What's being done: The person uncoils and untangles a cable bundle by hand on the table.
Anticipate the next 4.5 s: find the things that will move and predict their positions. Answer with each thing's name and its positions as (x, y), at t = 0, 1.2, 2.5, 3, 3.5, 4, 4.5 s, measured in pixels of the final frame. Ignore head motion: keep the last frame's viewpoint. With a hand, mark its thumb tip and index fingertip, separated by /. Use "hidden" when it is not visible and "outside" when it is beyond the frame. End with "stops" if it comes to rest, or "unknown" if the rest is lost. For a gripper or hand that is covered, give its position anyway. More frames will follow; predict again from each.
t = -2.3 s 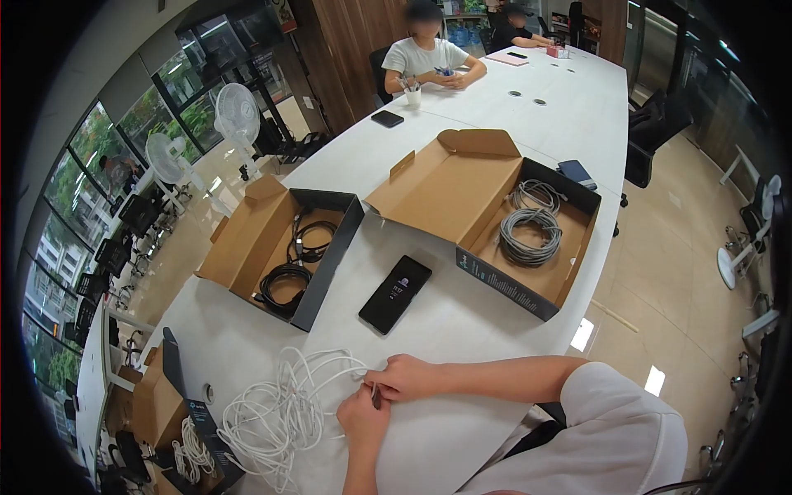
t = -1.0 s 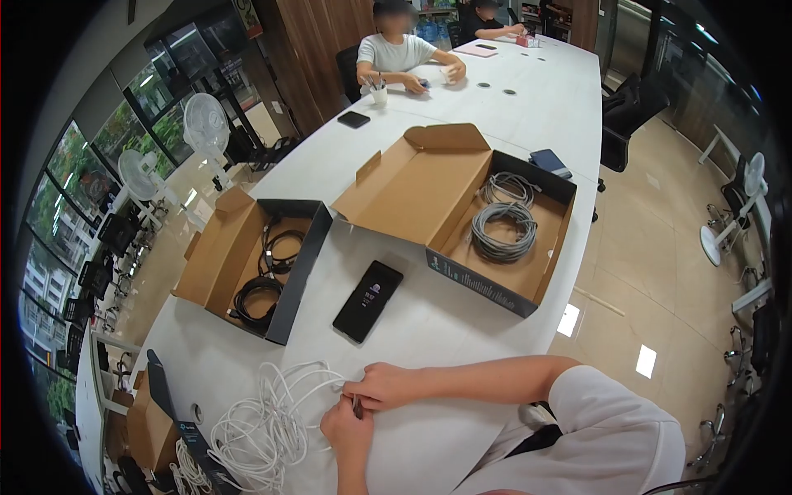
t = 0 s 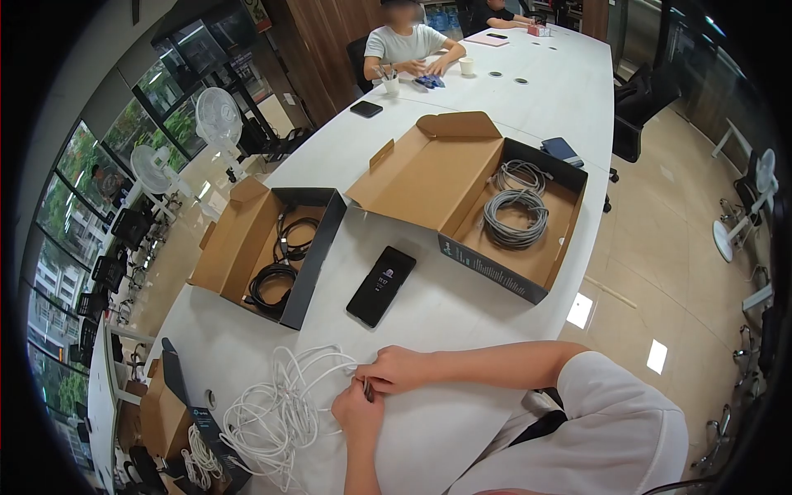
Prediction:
left hand: (375, 386)/(367, 384) (375, 387)/(366, 383) (374, 387)/(366, 385) (375, 387)/(365, 381) (375, 386)/(365, 383) (354, 394)/(338, 379) (299, 412)/(259, 403)
right hand: (373, 386)/(361, 380) (373, 385)/(363, 378) (372, 385)/(362, 378) (373, 385)/(364, 377) (373, 384)/(362, 379) (368, 352)/(363, 341) (374, 353)/(361, 336)

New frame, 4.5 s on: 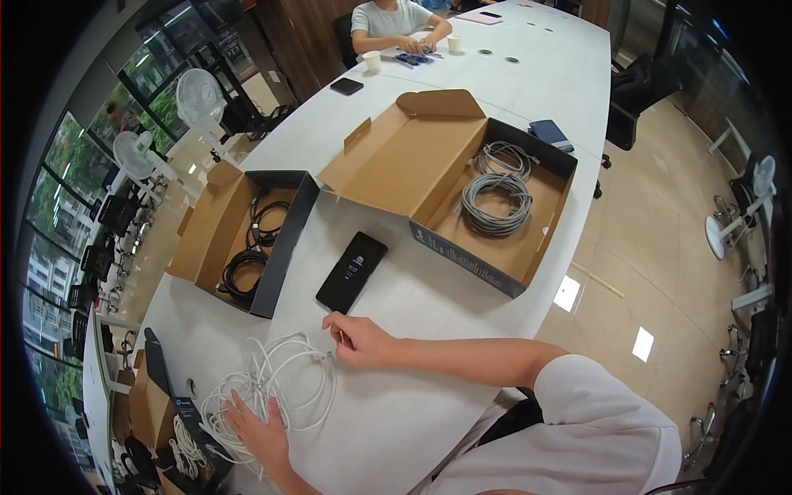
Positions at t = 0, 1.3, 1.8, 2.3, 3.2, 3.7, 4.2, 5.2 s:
left hand: (271, 404)/(232, 394) (311, 390)/(268, 385) (311, 390)/(269, 372) (312, 393)/(276, 371) (314, 392)/(278, 376) stops
right hand: (342, 345)/(327, 328) (329, 342)/(335, 346) (337, 368)/(340, 364) (335, 361)/(334, 358) (340, 349)/(320, 335) (341, 344)/(318, 332) stops

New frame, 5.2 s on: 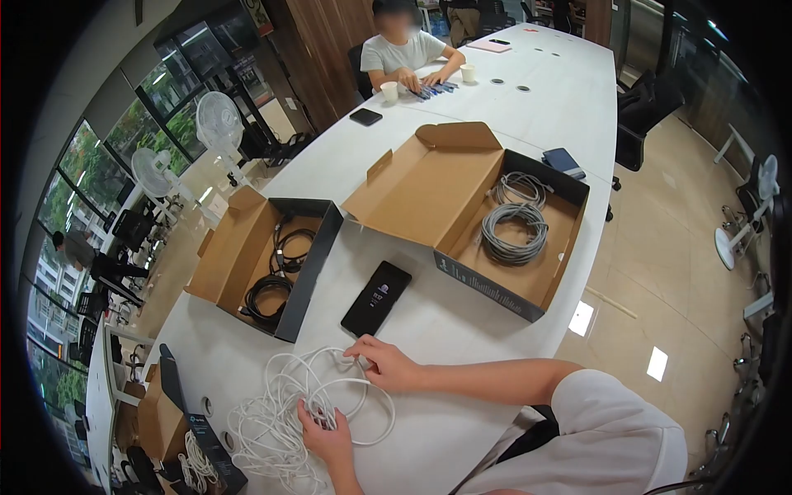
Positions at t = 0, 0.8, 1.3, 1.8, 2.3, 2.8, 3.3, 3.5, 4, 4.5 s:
tangled white cable bundle: (301, 417) (298, 413) (298, 417) (296, 422) (293, 434) (297, 428) (297, 429) (300, 424) (305, 423) (312, 421)
left hand: (337, 416)/(301, 401) (335, 408)/(297, 395) (336, 449)/(289, 437) (337, 460)/(291, 454) (319, 475)/(301, 474) (299, 473)/(268, 474) (342, 435)/(332, 438) (341, 438)/(335, 442) (352, 456)/(348, 468) (362, 450)/(353, 457)
right hand: (372, 368)/(347, 355) (371, 369)/(344, 332) (371, 367)/(350, 330) (370, 367)/(347, 351) (358, 371)/(354, 370) (359, 381)/(373, 385) (362, 377)/(371, 382) (360, 378)/(365, 381) (365, 439)/(359, 426) (362, 433)/(357, 419)

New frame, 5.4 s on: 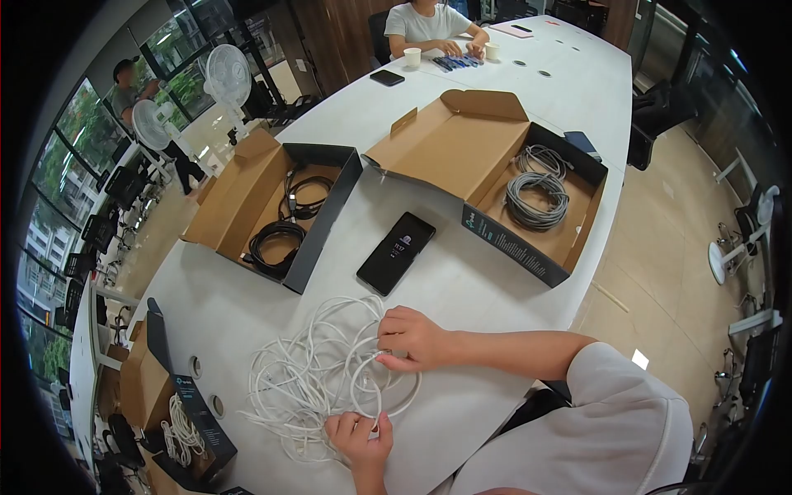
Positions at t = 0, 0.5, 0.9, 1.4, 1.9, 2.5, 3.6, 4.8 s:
right hand: (382, 359)/(386, 351) (384, 374)/(383, 368) (385, 382)/(375, 377) (392, 374)/(387, 372) (394, 372)/(390, 371) (392, 371)/(383, 369) stops

